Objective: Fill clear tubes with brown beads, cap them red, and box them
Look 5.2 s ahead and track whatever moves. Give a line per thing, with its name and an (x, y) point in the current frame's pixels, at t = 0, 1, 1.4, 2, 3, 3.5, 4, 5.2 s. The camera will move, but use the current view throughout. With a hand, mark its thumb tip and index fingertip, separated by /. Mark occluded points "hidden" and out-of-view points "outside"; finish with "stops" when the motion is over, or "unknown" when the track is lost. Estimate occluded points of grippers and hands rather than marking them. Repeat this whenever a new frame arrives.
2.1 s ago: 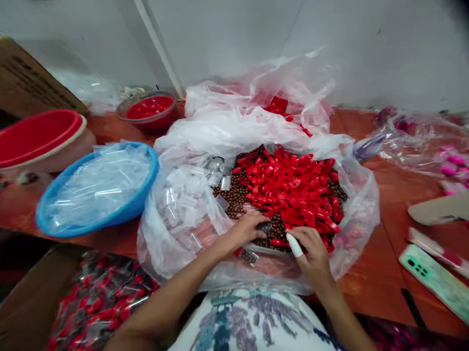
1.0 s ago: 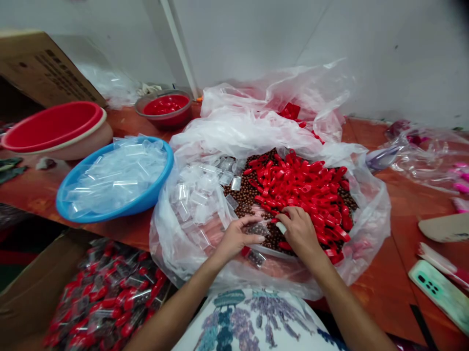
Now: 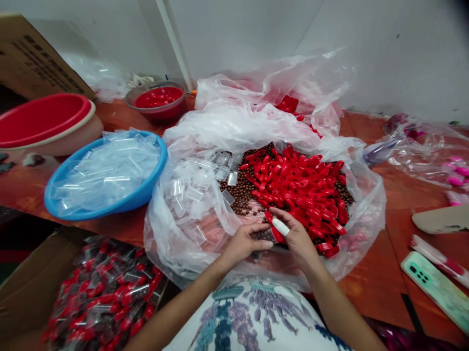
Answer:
clear tube with brown beads: (264, 235) (267, 232) (264, 242) (258, 243) (247, 254) stops
red plastic cap: (277, 233) (274, 223) (267, 230) (260, 229) (234, 249) stops
clear tube with brown beads: hidden hidden hidden hidden hidden (246, 209) (260, 225) (261, 222)
left hand: (273, 247)/(274, 228) (275, 236)/(272, 217) (252, 211)/(272, 214) (259, 217)/(272, 231) (231, 203)/(233, 198) (243, 213)/(249, 210) (263, 227)/(268, 221) (262, 229)/(261, 217)
right hand: (274, 221)/(272, 211) (266, 240)/(272, 215) (263, 248)/(266, 226) (261, 250)/(267, 220) (266, 246)/(254, 231) (290, 234)/(278, 222) (296, 233)/(284, 220) (286, 217)/(273, 208)

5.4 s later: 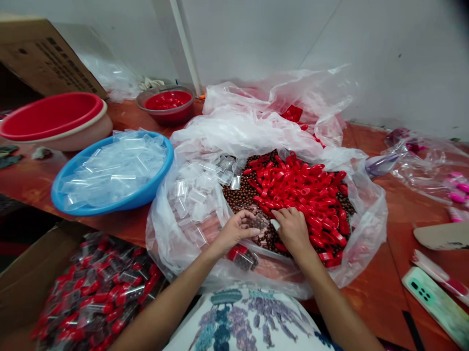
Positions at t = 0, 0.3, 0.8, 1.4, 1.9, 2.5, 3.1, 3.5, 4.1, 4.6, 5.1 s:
clear tube with brown beads: (258, 222) (255, 224) (258, 227) (262, 229) (264, 231) (267, 244) (262, 246) (266, 249) (247, 260) stops
red plastic cap: hidden (279, 220) (268, 222) (270, 223) (271, 225) (268, 231) (265, 233) (268, 236) (236, 253) stops
clear tube with brown beads: hidden hidden hidden hidden hidden hidden hidden hidden hidden (211, 213) (261, 229)
left hand: (260, 233)/(254, 221) (258, 229)/(256, 215) (262, 231)/(263, 220) (266, 232)/(267, 220) (270, 235)/(267, 223) (265, 222)/(273, 220) (258, 222)/(269, 219) (265, 225)/(273, 222) (211, 214)/(211, 219) (217, 216)/(217, 203) (261, 232)/(267, 230)
right hand: (280, 221)/(272, 213) (281, 222)/(276, 211) (278, 236)/(270, 221) (277, 238)/(273, 219) (281, 241)/(273, 224) (267, 250)/(269, 226) (270, 250)/(276, 223) (265, 256)/(268, 228) (255, 279)/(247, 248) (287, 237)/(273, 225) (298, 242)/(289, 231)

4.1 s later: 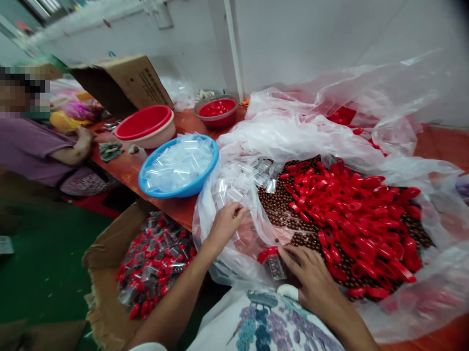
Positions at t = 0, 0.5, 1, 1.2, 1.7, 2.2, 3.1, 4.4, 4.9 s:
clear tube with brown beads: hidden (247, 210) (296, 236) (302, 239) (305, 235) (300, 228) (298, 235) (297, 238) (298, 255)
red plastic cap: hidden hidden hidden hidden hidden hidden (326, 231) (307, 235) (302, 242)
left hand: (248, 210)/(246, 215) (253, 214)/(253, 201) (295, 239)/(302, 238) (302, 245)/(312, 237) (311, 247)/(316, 232) (307, 239)/(304, 220) (299, 238)/(301, 223) (303, 246)/(306, 231) (299, 230)/(313, 235)
right hand: (285, 285)/(280, 251) (326, 251)/(310, 234) (341, 260)/(329, 245) (348, 259)/(337, 243) (354, 255)/(341, 238) (320, 239)/(320, 231) (327, 237)/(324, 222) (309, 248)/(306, 226) (295, 260)/(300, 237)

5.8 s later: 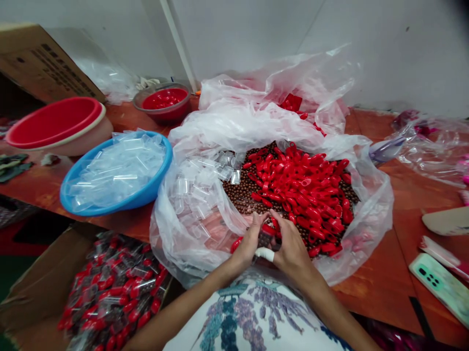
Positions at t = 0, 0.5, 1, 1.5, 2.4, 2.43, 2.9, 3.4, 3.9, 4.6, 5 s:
clear tube with brown beads: (265, 240) (265, 241) (266, 247) (269, 247) (264, 250) (263, 248) (264, 246) (259, 250) (253, 250) stops
red plastic cap: (267, 229) (268, 228) (269, 234) (269, 235) (263, 238) (262, 235) (262, 231) (259, 237) (245, 241) stops
clear tube with brown beads: hidden hidden hidden hidden hidden hidden hidden hidden hidden (244, 210) (261, 219)
left hand: (255, 214)/(270, 213) (264, 219)/(270, 213) (264, 230)/(270, 209) (261, 234)/(272, 217) (256, 234)/(262, 218) (253, 232)/(261, 217) (260, 234)/(259, 219) (260, 239)/(267, 230) (204, 216)/(207, 204) (247, 218)/(252, 204) (267, 220)/(268, 215)
right hand: (263, 246)/(274, 211) (265, 244)/(267, 218) (275, 245)/(270, 226) (269, 246)/(269, 226) (264, 252)/(259, 231) (264, 252)/(258, 230) (257, 255)/(261, 223) (257, 259)/(257, 232) (253, 256)/(242, 234) (295, 209)/(294, 195) (312, 228)/(309, 212)

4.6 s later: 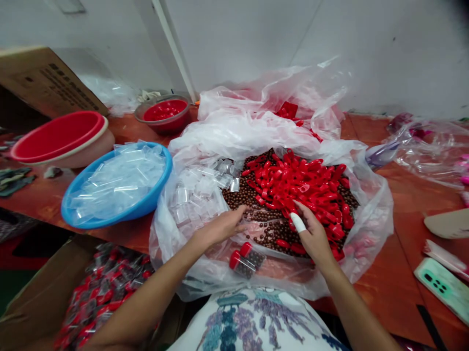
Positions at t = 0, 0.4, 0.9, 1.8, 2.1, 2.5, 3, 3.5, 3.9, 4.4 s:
clear tube with brown beads: (244, 218) (261, 227) (275, 226) (280, 231) (281, 231) (274, 230) (271, 234) stops
red plastic cap: hidden hidden hidden (315, 231) (310, 230) (291, 224) (281, 225) (284, 219) (281, 222) (278, 227)
left hand: (247, 226)/(251, 211) (267, 227)/(269, 222) (280, 230)/(283, 219) (280, 234)/(288, 228) (281, 234)/(284, 223) (274, 235)/(275, 222) (269, 236)/(273, 223) (268, 241)/(272, 222) (270, 241)/(273, 223) (271, 242)/(275, 225)
right hand: (294, 216)/(294, 201) (312, 235)/(309, 219) (311, 235)/(312, 221) (320, 241)/(319, 229) (318, 239)/(317, 223) (299, 230)/(294, 219) (290, 231)/(283, 221) (288, 227)/(283, 217) (289, 229)/(285, 216) (282, 235)/(277, 222)

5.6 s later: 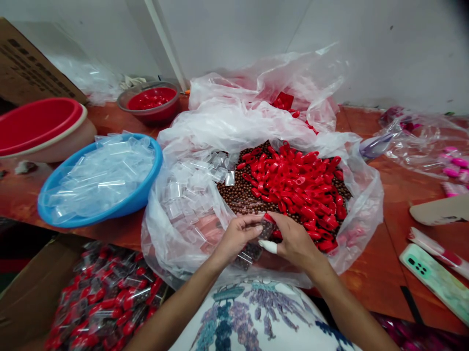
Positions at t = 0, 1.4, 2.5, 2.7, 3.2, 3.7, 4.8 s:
clear tube with brown beads: (266, 229) (258, 239) (247, 263) (251, 263) (227, 262) (111, 294) hidden
red plastic cap: (269, 218) (260, 226) (239, 253) (244, 255) (218, 252) (92, 302) hidden
red-capped tube of brown beads: (244, 260) hidden (232, 257) (237, 260) (202, 262) (71, 318) hidden
left hand: (265, 229)/(267, 219) (261, 215)/(270, 216) (252, 278)/(248, 242) (254, 281)/(246, 244) (216, 285)/(213, 249) (113, 294)/(112, 282) (199, 211)/(208, 197)
right hand: (266, 239)/(265, 214) (259, 245)/(261, 217) (253, 275)/(244, 250) (261, 272)/(250, 251) (252, 269)/(232, 243) (115, 341)/(84, 310) (253, 244)/(242, 234)

